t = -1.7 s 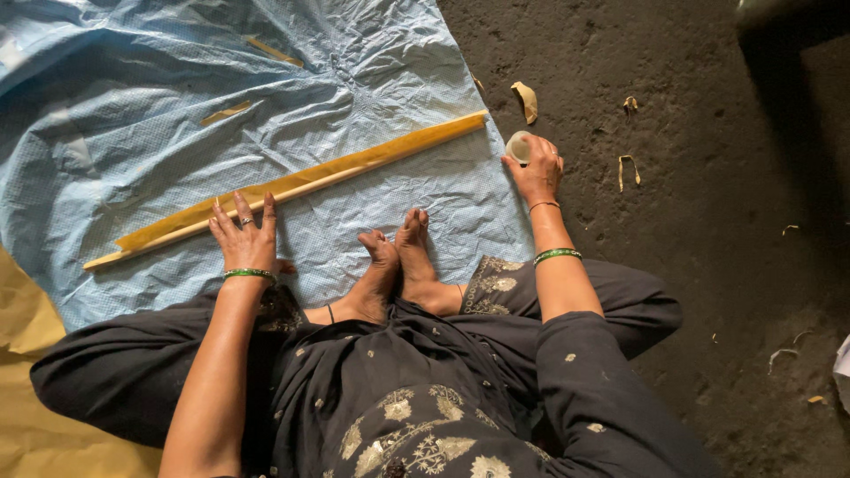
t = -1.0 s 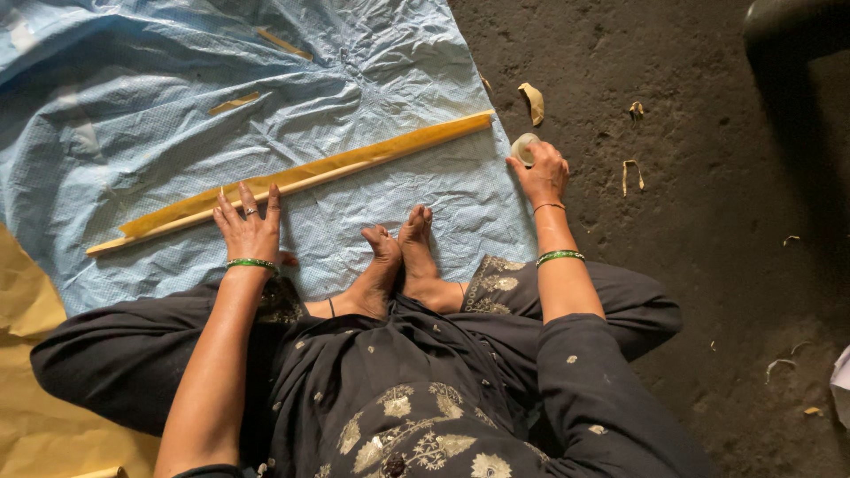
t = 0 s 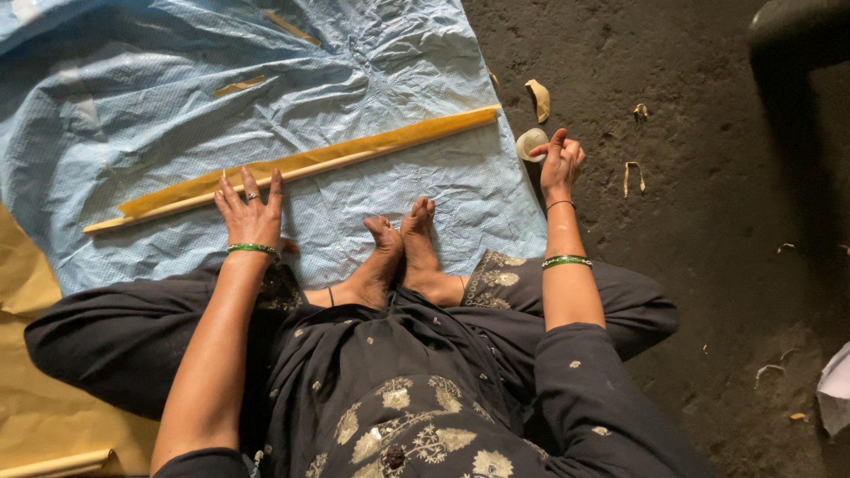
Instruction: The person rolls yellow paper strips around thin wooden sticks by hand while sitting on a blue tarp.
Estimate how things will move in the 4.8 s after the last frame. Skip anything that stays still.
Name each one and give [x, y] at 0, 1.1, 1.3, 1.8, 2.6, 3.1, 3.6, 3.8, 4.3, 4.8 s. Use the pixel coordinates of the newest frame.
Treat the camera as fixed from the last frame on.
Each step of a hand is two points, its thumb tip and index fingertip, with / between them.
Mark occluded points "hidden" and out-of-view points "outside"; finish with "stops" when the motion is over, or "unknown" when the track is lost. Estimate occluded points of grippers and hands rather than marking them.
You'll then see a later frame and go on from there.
wooden stick partly rolled in yellow paper: [292, 174] [283, 170] [290, 161] [268, 160] [256, 160] [257, 156] [270, 148] [268, 146] [272, 143] [275, 145]
left hand: [295, 250]/[275, 169] [266, 191]/[265, 170] [269, 189]/[265, 161] [282, 184]/[270, 171] [277, 186]/[264, 173] [281, 171]/[273, 153] [276, 177]/[267, 164] [273, 164]/[258, 147] [274, 175]/[261, 163] [279, 175]/[263, 155]
right hand: [560, 135]/[533, 156] [452, 83]/[414, 102] [231, 127]/[223, 132] [107, 204]/[79, 203] [88, 200]/[83, 201] [119, 188]/[119, 191] [97, 184]/[81, 191] [111, 181]/[99, 181] [104, 176]/[86, 182] [125, 183]/[103, 184]

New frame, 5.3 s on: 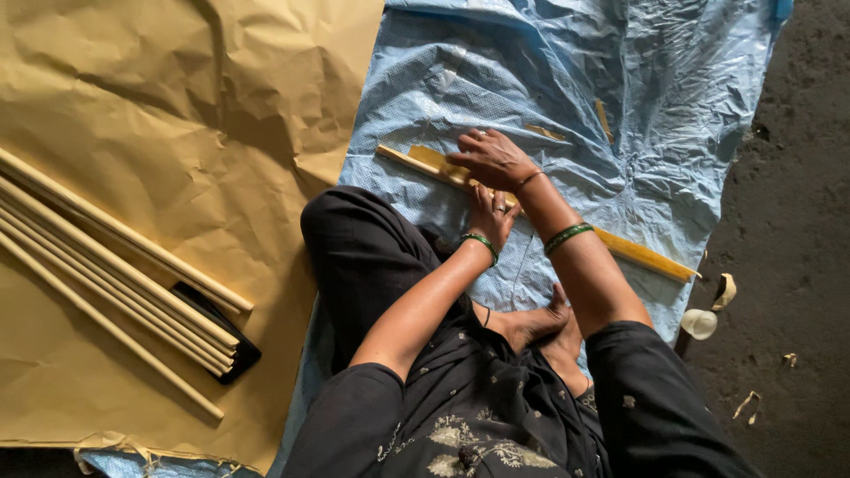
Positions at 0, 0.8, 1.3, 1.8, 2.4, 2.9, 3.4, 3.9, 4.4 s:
wooden stick partly rolled in yellow paper: [535, 212] [528, 212] [533, 216] [530, 215] [500, 214] [502, 219] [502, 220] [511, 222] [509, 218]
left hand: [512, 217]/[521, 199] [500, 219]/[514, 200] [500, 222]/[518, 200] [496, 225]/[515, 210] [463, 265]/[509, 216] [459, 271]/[509, 221] [462, 274]/[511, 221] [486, 230]/[503, 221] [487, 228]/[502, 213]
right hand: [464, 178]/[449, 160] [480, 172]/[463, 174] [509, 185]/[485, 181] [529, 198]/[511, 194] [671, 332]/[703, 336] [664, 343]/[681, 347] [692, 361]/[711, 348] [711, 326]/[722, 319] [493, 183]/[470, 179]

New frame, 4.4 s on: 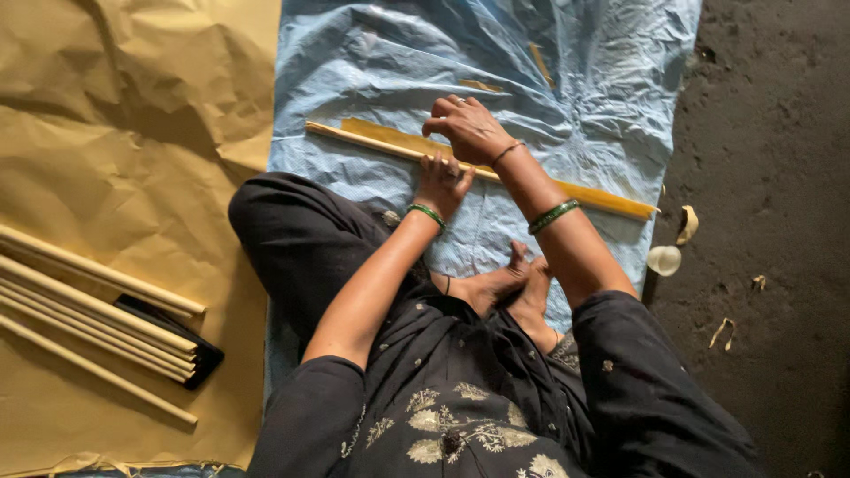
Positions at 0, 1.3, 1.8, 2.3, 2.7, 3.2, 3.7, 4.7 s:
left hand: [459, 185]/[472, 167] [455, 188]/[470, 169] [456, 190]/[465, 174] [455, 187]/[472, 165] [454, 189]/[474, 167] [451, 189]/[474, 166] [448, 185]/[470, 167] [445, 229]/[484, 167]
right hand: [453, 135]/[430, 134] [483, 154]/[468, 156] [486, 154]/[475, 160] [491, 158]/[481, 162] [531, 166]/[515, 172] [534, 166]/[516, 170] [572, 177]/[562, 172] [651, 265]/[670, 264]

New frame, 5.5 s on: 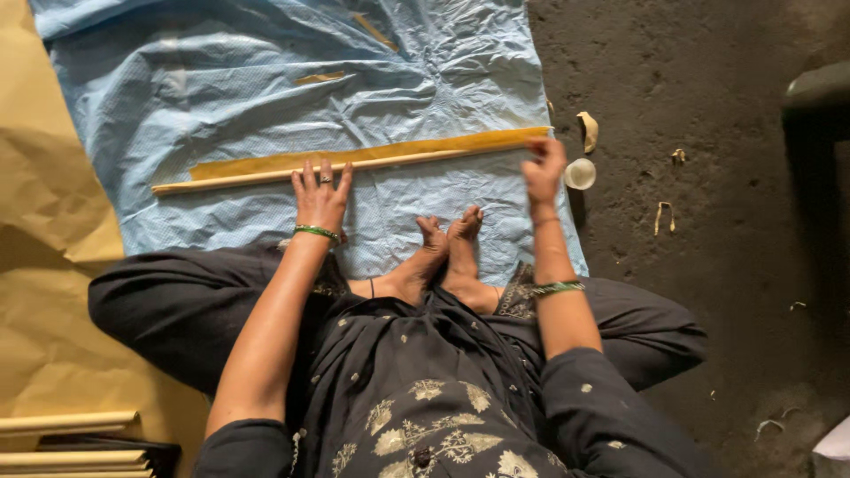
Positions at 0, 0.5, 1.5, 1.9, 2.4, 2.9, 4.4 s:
left hand: [338, 206]/[346, 160] [341, 233]/[343, 165] [344, 215]/[347, 158] [345, 237]/[348, 162] [346, 236]/[350, 160] [346, 222]/[356, 156] [354, 231]/[362, 156]
right hand: [526, 160]/[530, 143] [427, 165]/[422, 138] [440, 162]/[439, 132] [444, 165]/[441, 133] [435, 171]/[424, 140] [454, 164]/[447, 136] [568, 187]/[579, 188]

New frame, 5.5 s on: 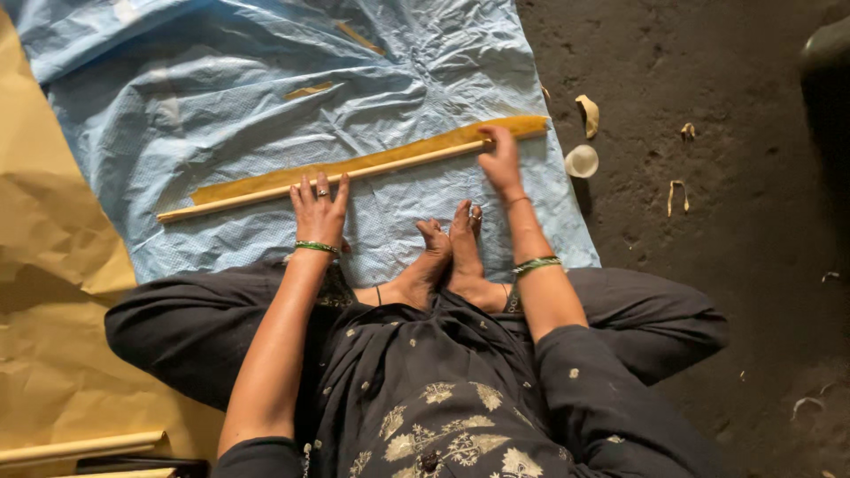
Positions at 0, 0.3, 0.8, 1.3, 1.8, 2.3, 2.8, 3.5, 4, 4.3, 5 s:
right hand: [488, 155]/[486, 129] [468, 163]/[467, 128] [476, 163]/[471, 128] [476, 170]/[469, 131] [500, 153]/[502, 121] [516, 134]/[525, 108] [528, 138]/[528, 109] [572, 125]/[577, 108] [564, 165]/[584, 160] [567, 167]/[582, 162] [572, 165]/[592, 159]

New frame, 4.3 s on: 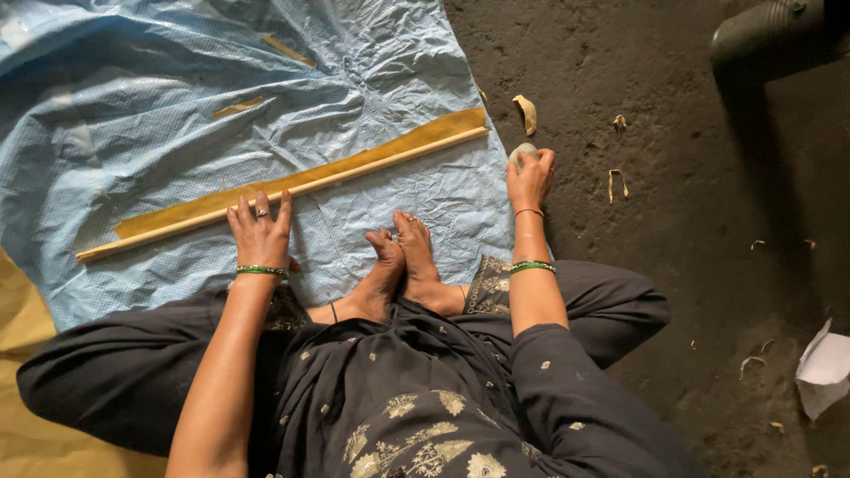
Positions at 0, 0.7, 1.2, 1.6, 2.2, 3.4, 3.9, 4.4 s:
right hand: [508, 166]/[521, 159] [511, 163]/[529, 155] [471, 136]/[472, 112] [452, 155]/[445, 126] [491, 136]/[493, 106] [498, 118]/[488, 103] [491, 124]/[472, 105] [484, 129]/[455, 106]

